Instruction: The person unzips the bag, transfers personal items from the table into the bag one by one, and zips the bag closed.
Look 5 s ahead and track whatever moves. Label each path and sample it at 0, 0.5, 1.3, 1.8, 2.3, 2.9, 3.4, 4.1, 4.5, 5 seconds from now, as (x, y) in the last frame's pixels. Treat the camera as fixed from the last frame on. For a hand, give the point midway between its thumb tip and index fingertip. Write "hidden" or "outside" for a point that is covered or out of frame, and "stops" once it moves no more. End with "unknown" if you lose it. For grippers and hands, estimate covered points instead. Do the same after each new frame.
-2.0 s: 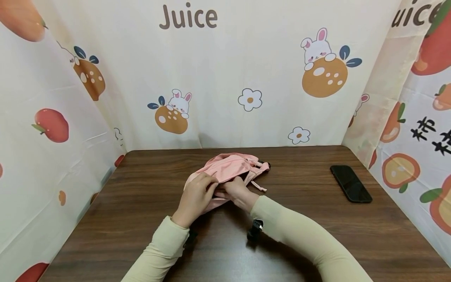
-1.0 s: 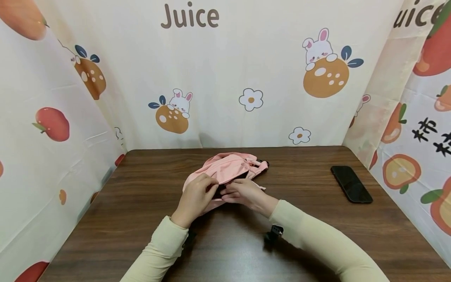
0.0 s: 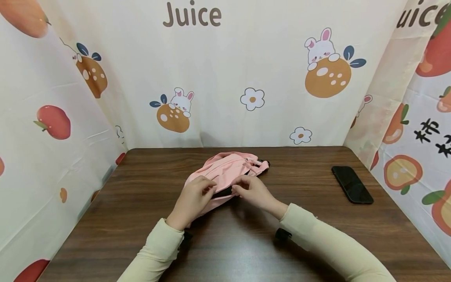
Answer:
left hand: (215, 189) (199, 187) (198, 197) (197, 197) (197, 197) (196, 196) (196, 197) (197, 198) (197, 203) (195, 204)
right hand: (232, 188) (220, 192) (197, 213) (194, 213) (193, 214) (200, 210) (210, 205) (219, 196) stops

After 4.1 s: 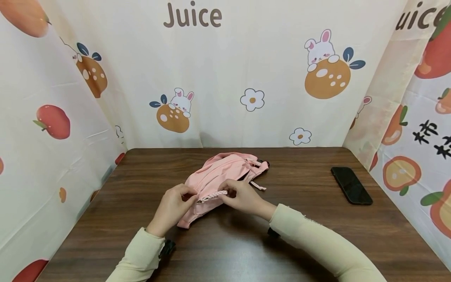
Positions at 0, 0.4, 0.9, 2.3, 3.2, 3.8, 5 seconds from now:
left hand: (197, 198) (196, 203) (195, 204) (194, 205) (196, 205) (196, 204) (193, 207)
right hand: (219, 197) (217, 196) (216, 195) (244, 178) (257, 174) (262, 170) (276, 165)

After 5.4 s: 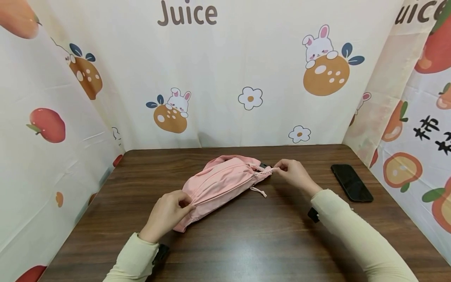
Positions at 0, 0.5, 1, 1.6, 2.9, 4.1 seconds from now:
left hand: (191, 209) (192, 209) (193, 205) (219, 180) (260, 156) (255, 168)
right hand: (275, 171) (273, 184) (271, 185) (258, 174) (252, 174) (254, 175)

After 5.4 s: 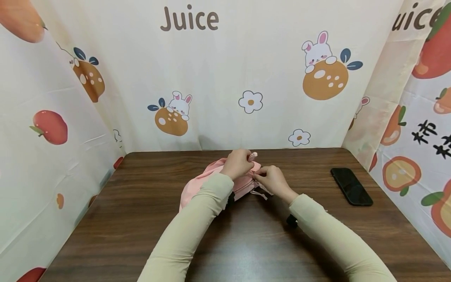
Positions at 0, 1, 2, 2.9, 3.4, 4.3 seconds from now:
left hand: (249, 164) (236, 164) (222, 171) (197, 184) (183, 194) (170, 215)

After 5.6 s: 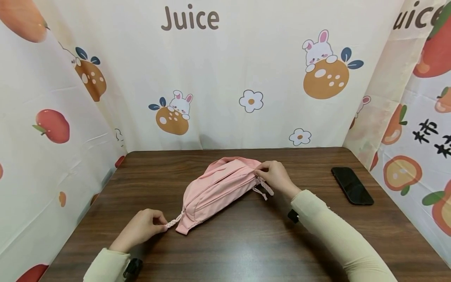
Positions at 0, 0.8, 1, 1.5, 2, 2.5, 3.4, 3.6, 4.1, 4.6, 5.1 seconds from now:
left hand: (165, 231) (182, 198) (191, 188) (207, 188) (209, 188) (208, 183) (202, 174) (203, 174) (204, 176) stops
right hand: (255, 173) (254, 174) (254, 174) (251, 173) (242, 175) (235, 179) (242, 185) (243, 185) (258, 171) (305, 155) (335, 162)

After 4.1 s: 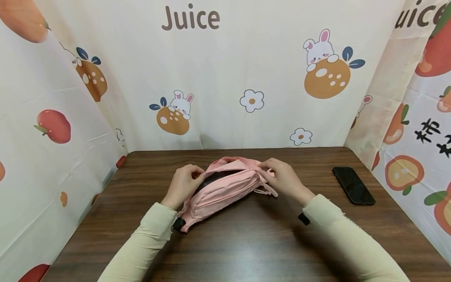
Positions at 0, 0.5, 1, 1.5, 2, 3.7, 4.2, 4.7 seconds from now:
black smartphone: (354, 186) (354, 186) (354, 186) (353, 186) (352, 185) hidden hidden (326, 177)
right hand: (259, 170) (306, 155) (336, 162) (347, 177) (352, 179) unknown

